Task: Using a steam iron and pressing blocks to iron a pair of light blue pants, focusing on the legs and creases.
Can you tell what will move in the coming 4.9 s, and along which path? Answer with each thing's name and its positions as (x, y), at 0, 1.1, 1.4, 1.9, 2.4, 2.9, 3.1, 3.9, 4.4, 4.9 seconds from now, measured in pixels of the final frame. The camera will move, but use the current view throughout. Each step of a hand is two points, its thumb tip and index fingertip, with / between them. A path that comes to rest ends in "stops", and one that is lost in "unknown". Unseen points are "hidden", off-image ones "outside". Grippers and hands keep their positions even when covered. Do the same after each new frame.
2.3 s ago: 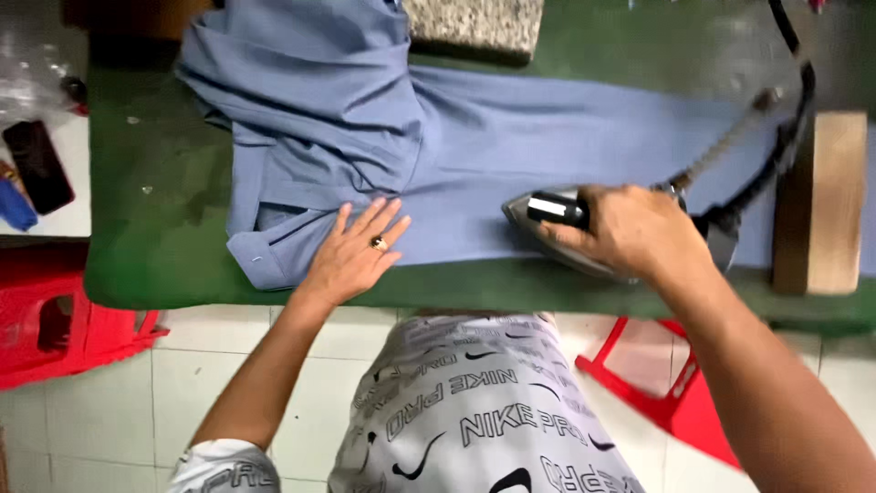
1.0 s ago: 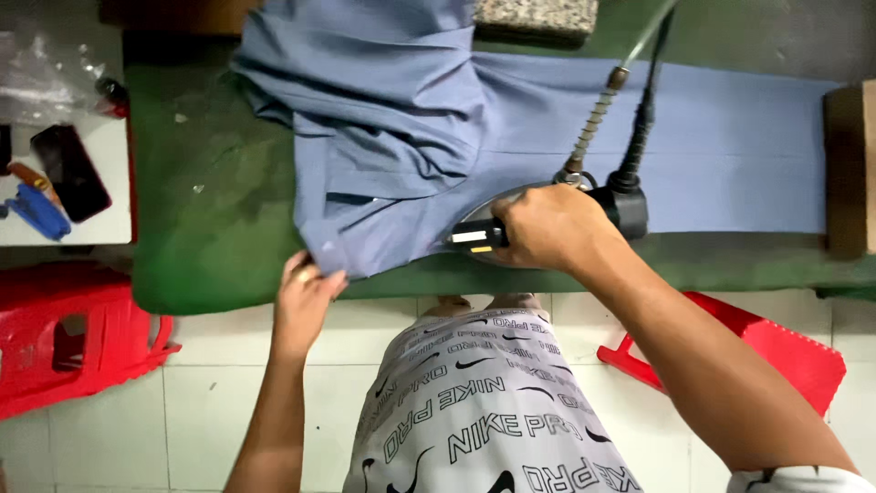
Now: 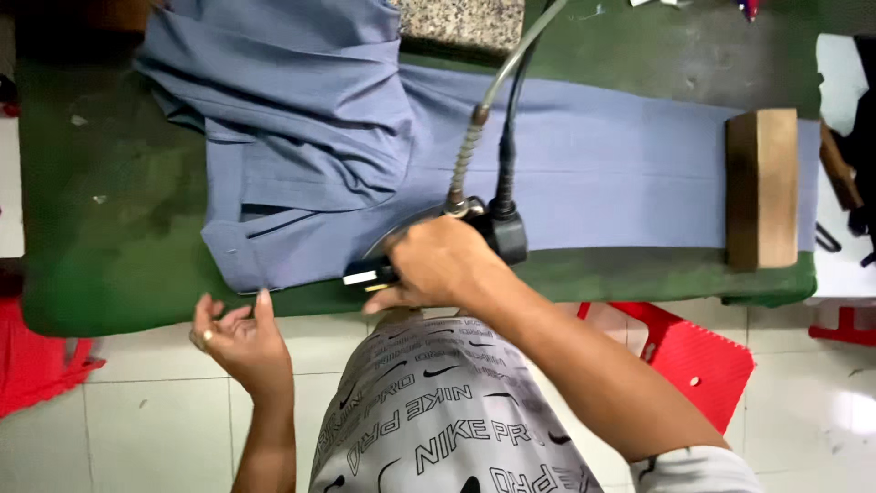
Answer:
black and silver steam iron: (438, 246) (576, 234) (606, 230) (633, 224) (632, 225) (582, 225) (537, 227) (522, 230) (586, 227) (603, 218)
speckled granite block: (461, 25) (448, 27) (456, 85) (472, 214) (430, 253) (413, 215) (357, 195) (398, 194) (415, 246) (424, 249)
left hand: (267, 295)/(211, 296) (471, 59)/outside unknown
right hand: (377, 307)/(414, 264) (526, 260)/(542, 240) (564, 262)/(568, 238) (589, 258)/(602, 233) (586, 259)/(598, 237) (535, 265)/(544, 237) (483, 274)/(500, 243) (495, 258)/(495, 251) (551, 260)/(557, 243) (557, 261)/(570, 230)

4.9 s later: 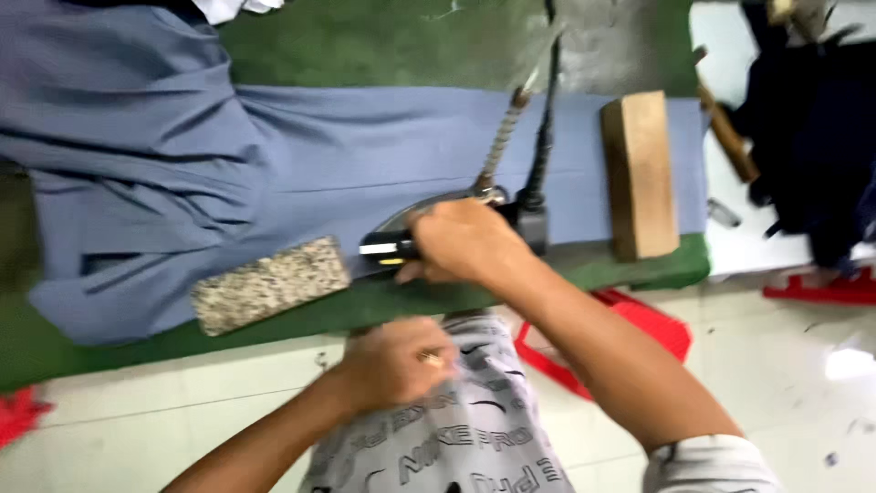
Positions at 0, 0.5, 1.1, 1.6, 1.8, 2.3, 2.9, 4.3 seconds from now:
black and silver steam iron: (457, 230) (443, 224) (426, 231) (544, 230) (578, 227) (638, 232) (655, 224) (601, 31)
wooden pressing block: (639, 175) (641, 155) (620, 303) (390, 337) (439, 216) (423, 254) (490, 242) (468, 239)
left hand: (459, 362)/(462, 343) (548, 325)/(552, 305) (561, 334)/(548, 298) (370, 334)/(368, 307) (459, 223)/(407, 181) (455, 275)/(457, 233) (519, 269)/(530, 228) (492, 259)/(501, 210)
right hand: (411, 281)/(429, 245) (395, 272)/(418, 241) (397, 277)/(397, 253) (511, 274)/(513, 246) (545, 263)/(547, 232) (608, 263)/(610, 237) (623, 235)/(633, 210) (619, 112)/(629, 103)

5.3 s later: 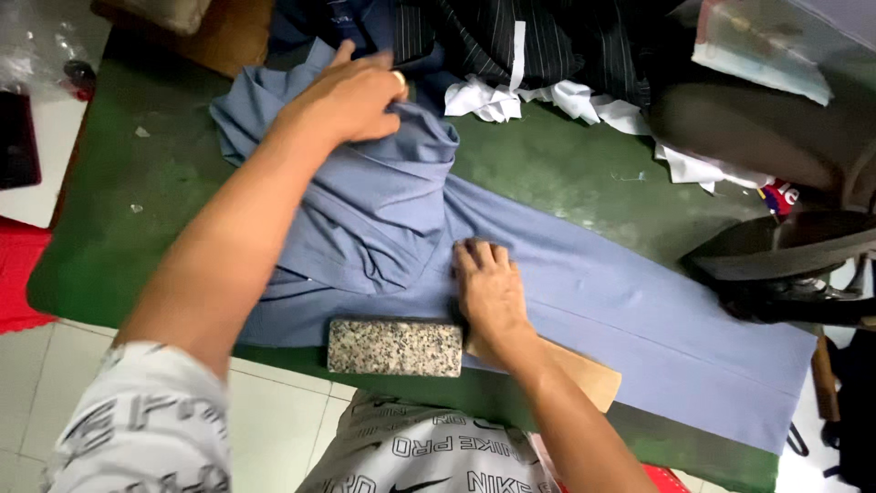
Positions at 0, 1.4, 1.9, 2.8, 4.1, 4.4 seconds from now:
light blue pants: (458, 260) (495, 263) (485, 256) (474, 261) (465, 260) (463, 257)
left hand: (389, 122)/(393, 110) (496, 173)/(466, 174) (410, 176)/(390, 171) (416, 146)/(377, 130) (438, 151)/(436, 141) (445, 143)/(437, 140)
right hand: (468, 283)/(459, 245) (461, 270)/(466, 239) (474, 253)/(464, 217) (469, 222)/(459, 192) (459, 211)/(457, 150) (457, 255)/(453, 250)

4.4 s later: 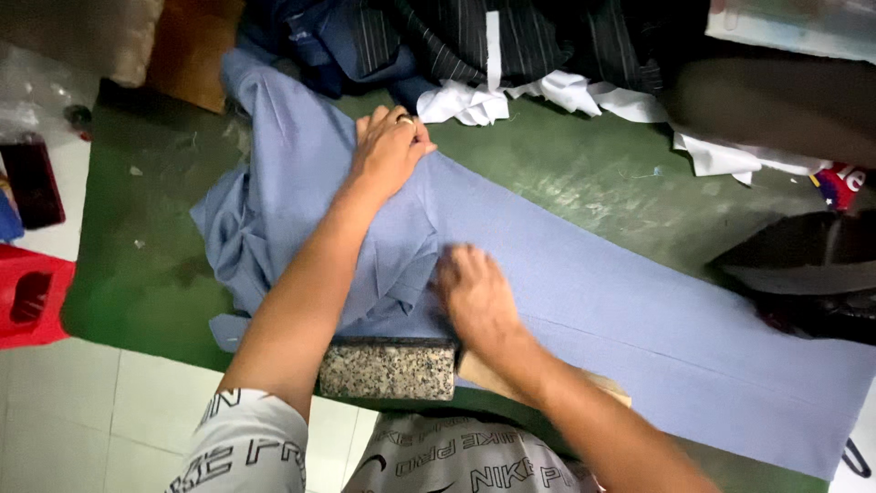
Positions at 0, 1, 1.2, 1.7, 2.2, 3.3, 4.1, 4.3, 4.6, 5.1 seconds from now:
black and silver steam iron: (802, 277) (802, 277) (802, 277) (802, 277) (802, 277) (750, 305) (470, 262) (450, 243) (452, 221) (456, 227)
left hand: (432, 148)/(423, 146) (430, 280)/(428, 278) (389, 291)/(382, 282) (438, 218)/(440, 215) (462, 209)/(448, 172) (488, 211)/(450, 164) (423, 168)/(436, 164) (414, 167)/(431, 166) (409, 158)/(432, 152) (411, 153)/(425, 154)
right hand: (445, 272)/(442, 266) (441, 220)/(437, 167) (427, 246)/(437, 167) (436, 212)/(435, 162) (474, 253)/(479, 209) (718, 295)/(749, 278) (431, 193)/(459, 228) (432, 165)/(462, 205) (422, 148)/(461, 183) (418, 153)/(454, 188)

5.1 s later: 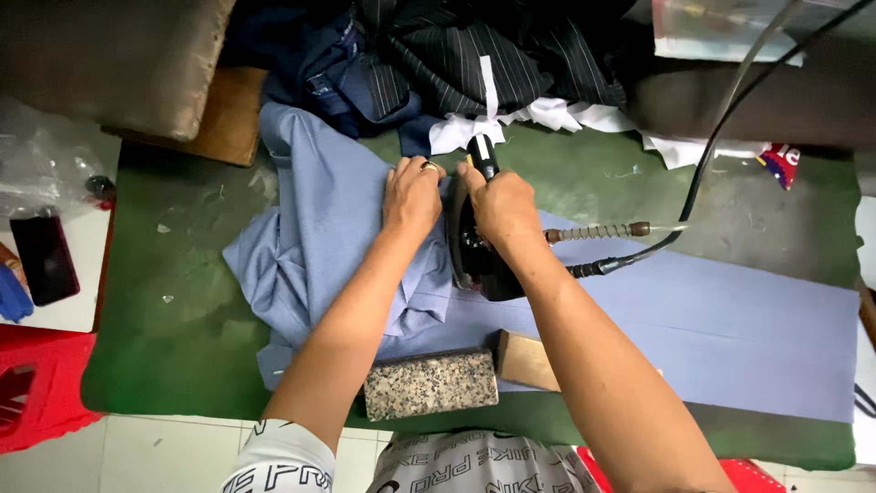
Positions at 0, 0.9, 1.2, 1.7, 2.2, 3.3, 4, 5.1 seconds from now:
black and silver steam iron: (490, 230) (529, 237) (583, 229) (518, 201) (608, 256) (611, 219) (534, 199) (499, 190)
wooden pressing block: (564, 367) (564, 367) (564, 367) (564, 367) (564, 367) (564, 367) (564, 367) (347, 268)
left hand: (431, 178)/(442, 179) (436, 193)/(442, 195) (432, 200)/(439, 191) (420, 194)/(422, 176) (424, 199)/(433, 180) (425, 207)/(434, 189) (471, 269)/(470, 262) (351, 256)/(367, 231)
right hand: (452, 168)/(480, 198) (469, 212)/(506, 218) (514, 224)/(553, 220) (457, 178)/(486, 183) (548, 245)/(572, 245) (553, 203)/(569, 214) (481, 175)/(503, 182) (456, 170)/(475, 184)

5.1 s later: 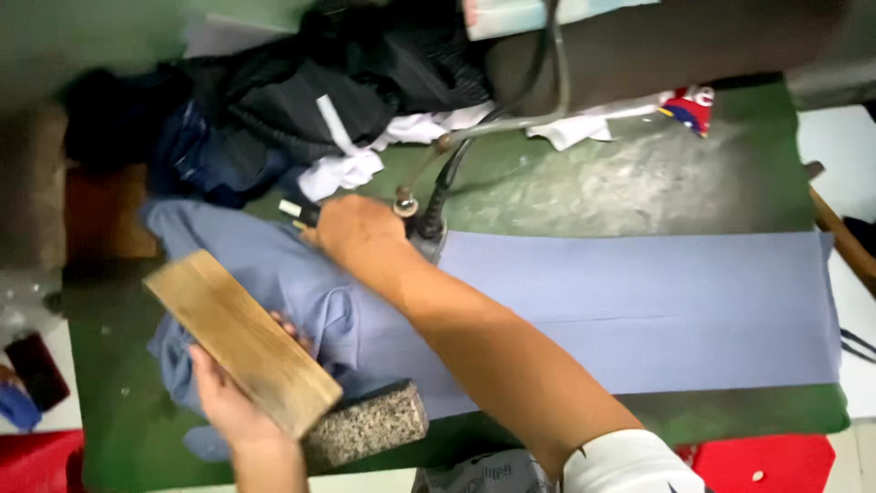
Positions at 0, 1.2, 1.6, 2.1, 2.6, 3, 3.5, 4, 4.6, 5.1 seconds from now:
black and silver steam iron: (367, 230) (565, 256) (608, 309) (679, 249) (614, 259) (565, 255) (754, 252) (841, 258) (668, 315) (505, 340)
wooden pressing block: (244, 342) (380, 228) (397, 245) (453, 242) (394, 241) (392, 244) (517, 248) (642, 223) (455, 248) (417, 222)
left hand: (212, 346)/(234, 313) (403, 256)/(419, 222) (415, 280)/(440, 243) (477, 271)/(497, 242) (413, 273)/(435, 227) (410, 276)/(430, 232) (541, 280)/(557, 232) (673, 252)/(687, 198) (489, 268)/(483, 218) (451, 242)/(439, 188)
right hand: (306, 229)/(341, 231) (496, 272)/(542, 265) (537, 327)/(575, 308) (637, 282)/(643, 261) (577, 283)/(578, 267) (540, 256)/(543, 251) (703, 276)/(715, 259) (804, 285)/(801, 272) (617, 365)/(627, 322) (450, 362)/(486, 344)

